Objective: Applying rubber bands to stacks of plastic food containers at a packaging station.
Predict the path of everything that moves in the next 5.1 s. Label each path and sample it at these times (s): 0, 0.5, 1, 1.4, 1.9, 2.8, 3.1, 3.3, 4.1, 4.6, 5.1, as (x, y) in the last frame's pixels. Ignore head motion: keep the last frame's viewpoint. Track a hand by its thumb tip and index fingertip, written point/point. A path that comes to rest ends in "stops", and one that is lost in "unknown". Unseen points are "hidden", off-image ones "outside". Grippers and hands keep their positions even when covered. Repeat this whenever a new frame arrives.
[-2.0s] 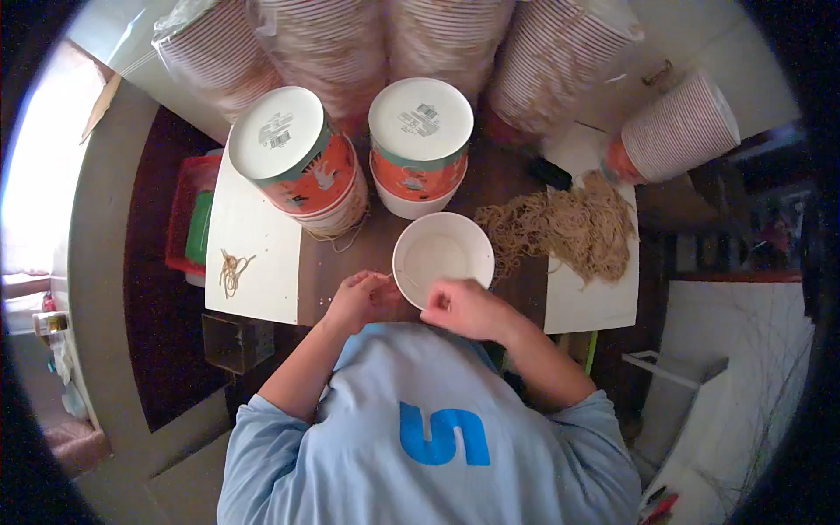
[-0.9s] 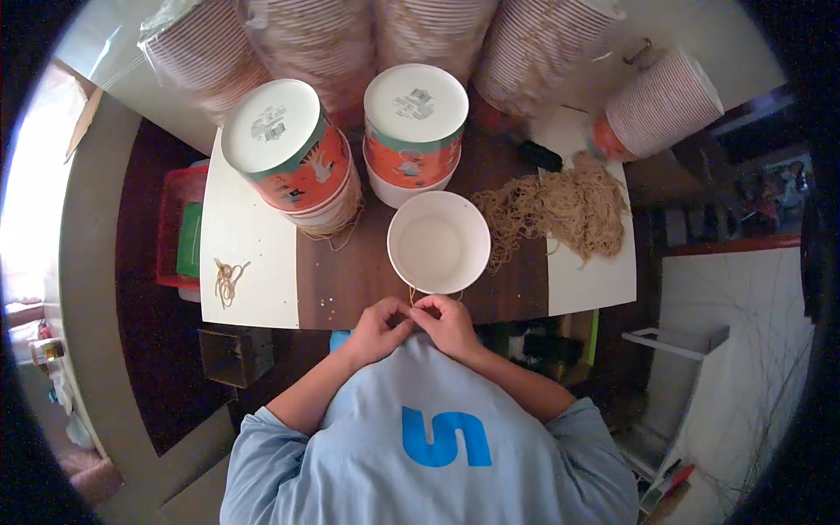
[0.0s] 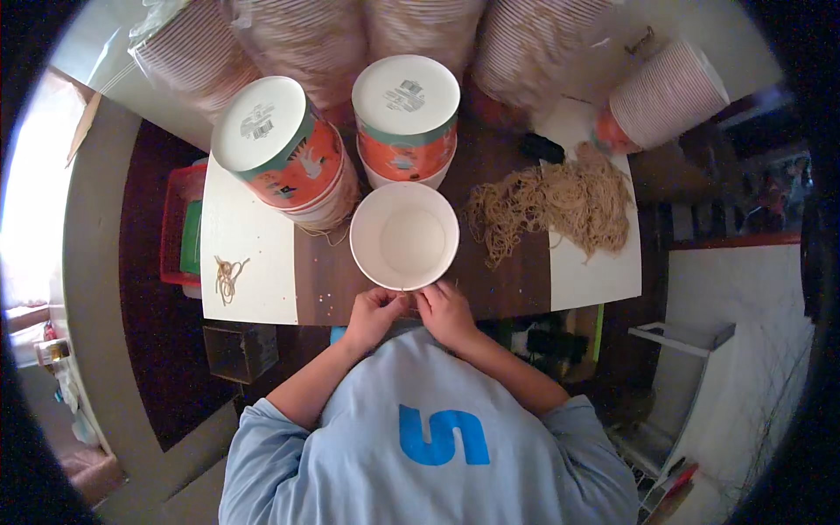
orange printed paper bucket: (404, 235) (395, 235) (395, 235) (396, 234) (396, 235) (393, 237) (393, 237) (390, 240) (380, 245) (409, 263) (431, 237)
piece of tan twine: (404, 293) (401, 292) (400, 293) (401, 293) (402, 293) (395, 294) (394, 296) (393, 298) (390, 320) (401, 314) (458, 271)
left hand: (406, 298)/(409, 299) (403, 301)/(406, 302) (397, 299)/(397, 302) (398, 299)/(395, 303) (398, 301)/(393, 293) (391, 311)/(392, 302) (386, 305)/(385, 304) (382, 302)/(384, 303) (386, 332)/(388, 332) (348, 333)/(355, 334) (403, 283)/(411, 293)
right hand: (416, 296)/(418, 285) (410, 296)/(400, 295) (408, 293)/(401, 292) (410, 292)/(399, 293) (408, 291)/(401, 294) (401, 295)/(395, 298) (401, 292)/(393, 291) (405, 289)/(405, 286) (399, 312)/(393, 305) (457, 294)/(456, 291) (396, 304)/(388, 259)

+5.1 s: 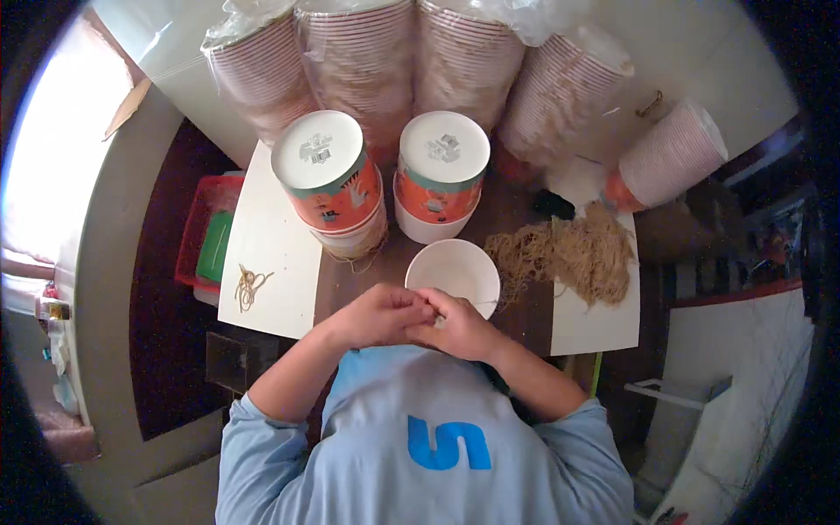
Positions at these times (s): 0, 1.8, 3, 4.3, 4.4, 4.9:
piece of tan twine: (472, 304) (473, 284) (481, 283) (477, 278) (474, 279) (409, 311)
left hand: (424, 310)/(429, 320) (412, 318)/(412, 310) (399, 298)/(401, 289) (390, 321)/(392, 322) (396, 315)/(400, 318) (406, 318)/(410, 316)
right hand: (415, 329)/(412, 289) (424, 304)/(427, 304) (417, 288)/(419, 289) (432, 332)/(436, 320) (433, 334)/(437, 326) (427, 295)/(430, 290)

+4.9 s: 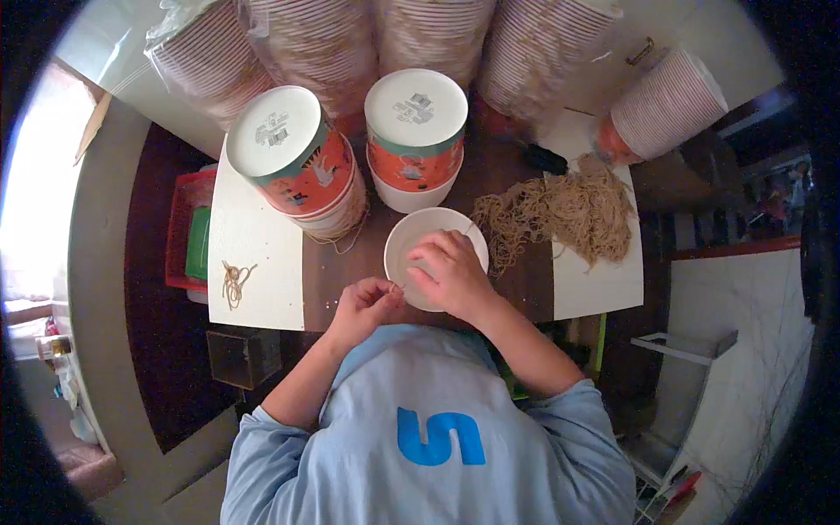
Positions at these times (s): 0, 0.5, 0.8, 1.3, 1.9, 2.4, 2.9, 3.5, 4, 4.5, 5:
orange printed paper bucket: (434, 256) (432, 252) (432, 257) (435, 259) (436, 262) (442, 276) (441, 275) (438, 269) (438, 266) (425, 268) (422, 269)
piece of tan twine: (398, 289) (393, 289) (397, 302) (403, 307) (402, 309) (422, 295) (437, 279) (435, 276) (435, 276) (396, 322) (388, 320)
left hand: (396, 297)/(400, 294) (387, 296)/(389, 295) (387, 307)/(385, 301) (395, 314)/(395, 312) (398, 321)/(397, 317) (391, 319)/(389, 316) (397, 320)/(395, 320) (403, 325)/(400, 319) (402, 325)/(399, 321) (391, 329)/(395, 327) (378, 326)/(382, 327)
right hand: (414, 271)/(417, 265) (405, 294)/(405, 288) (406, 314)/(409, 311) (419, 320)/(421, 317) (416, 328)/(420, 323) (410, 320)/(396, 318) (412, 317)/(402, 320) (414, 313)/(405, 314) (413, 315)/(407, 315) (408, 322)/(406, 317) (406, 326)/(408, 322)

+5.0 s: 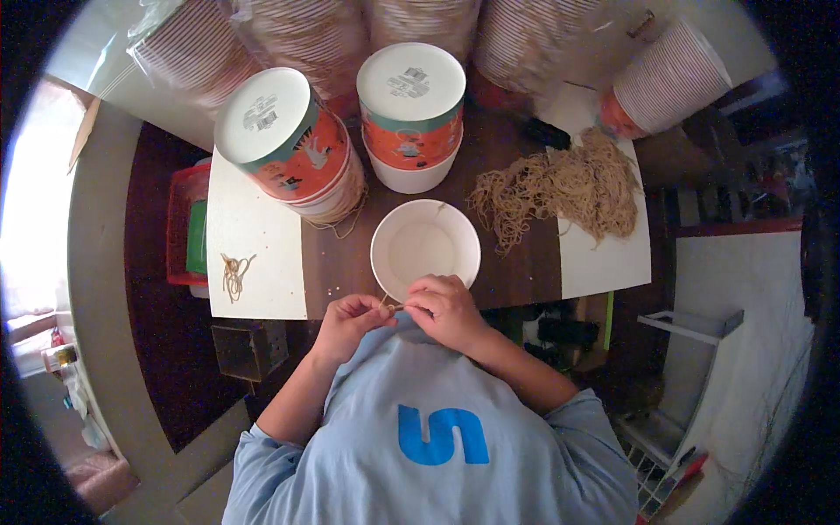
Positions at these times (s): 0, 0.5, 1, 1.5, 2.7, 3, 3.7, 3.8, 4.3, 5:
orange printed paper bucket: (425, 249) (424, 249) (424, 249) (424, 248) (399, 271) (378, 271) (168, 156) (197, 117) (277, 128) (277, 128)
orange printed paper bucket: (411, 106) (411, 106) (411, 106) (411, 106) (411, 106) (411, 106) (411, 106) (411, 106) (411, 106) (410, 58)
piece of tan twine: (392, 304) (390, 303) (389, 304) (389, 301) (399, 275) (398, 305) hidden hidden hidden hidden
left hand: (382, 311)/(386, 312) (379, 306)/(383, 307) (378, 303)/(382, 306) (380, 306)/(387, 305) (367, 296)/(375, 294) (309, 275)/(326, 275) (186, 251)/(111, 190) (222, 200)/(139, 153) (293, 203)/(243, 184) (418, 187)/(370, 148)
right hand: (411, 310)/(412, 306) (415, 308)/(417, 299) (409, 315)/(413, 312) (404, 312)/(405, 301) (429, 240)/(441, 211) (429, 248)/(417, 228) (280, 200)/(270, 91) (289, 167)/(290, 77) (378, 143)/(384, 113) (445, 64)/(460, 52)

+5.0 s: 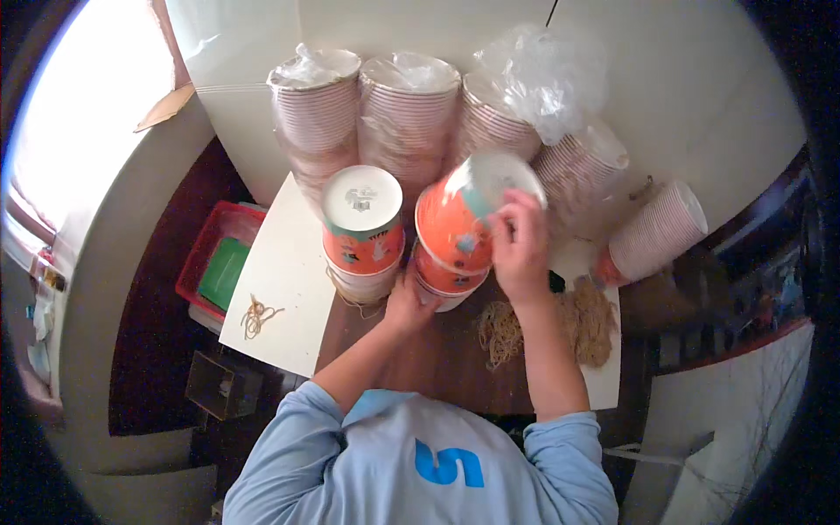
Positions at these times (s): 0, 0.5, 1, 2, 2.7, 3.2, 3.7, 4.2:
orange printed paper bucket: (475, 210) (486, 333) (423, 361) (431, 358) (439, 353) stops
piece of tan twine: hidden hidden hidden (496, 308) (523, 327) (507, 352) (457, 368) (437, 370)
left hand: (438, 298)/(409, 258) (430, 301)/(414, 273) (387, 349)/(388, 340) (398, 343)/(395, 328) (498, 343)/(503, 312) (439, 364)/(442, 370) (448, 369)/(447, 381) (433, 366)/(435, 378)
right hand: (495, 220)/(506, 214) (523, 329)/(508, 321) (489, 322)/(493, 320) (500, 306)/(501, 306) (548, 324)/(540, 327) (566, 343)/(566, 350) (439, 382)/(438, 348) (443, 371)/(444, 366)

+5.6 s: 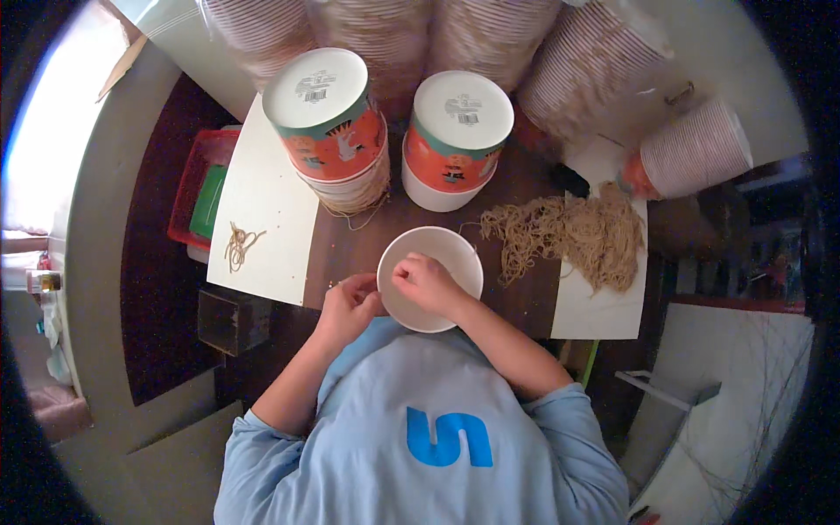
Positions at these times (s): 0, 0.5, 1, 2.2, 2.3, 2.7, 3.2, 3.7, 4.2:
orange printed paper bucket: (430, 278) (430, 278) (430, 280) (455, 259) (457, 261) (465, 261) stops
piece of tan twine: (467, 236) (467, 237) (467, 236) (425, 305) (423, 310) (424, 303) (432, 308) stops
left hand: (378, 296)/(378, 282) (370, 292)/(373, 278) (372, 290)/(376, 278) (392, 289)/(404, 291) (396, 292)/(408, 296) (408, 307)/(411, 309) (422, 312)/(424, 316) (417, 327)/(419, 317) (416, 318)/(430, 299)
right hand: (396, 280)/(400, 279) (393, 280)/(397, 279) (393, 280)/(397, 278) (424, 336)/(427, 326) (421, 342)/(424, 332) (411, 338)/(409, 325) (406, 344)/(401, 339) (425, 315)/(427, 314) (424, 317)/(427, 316)

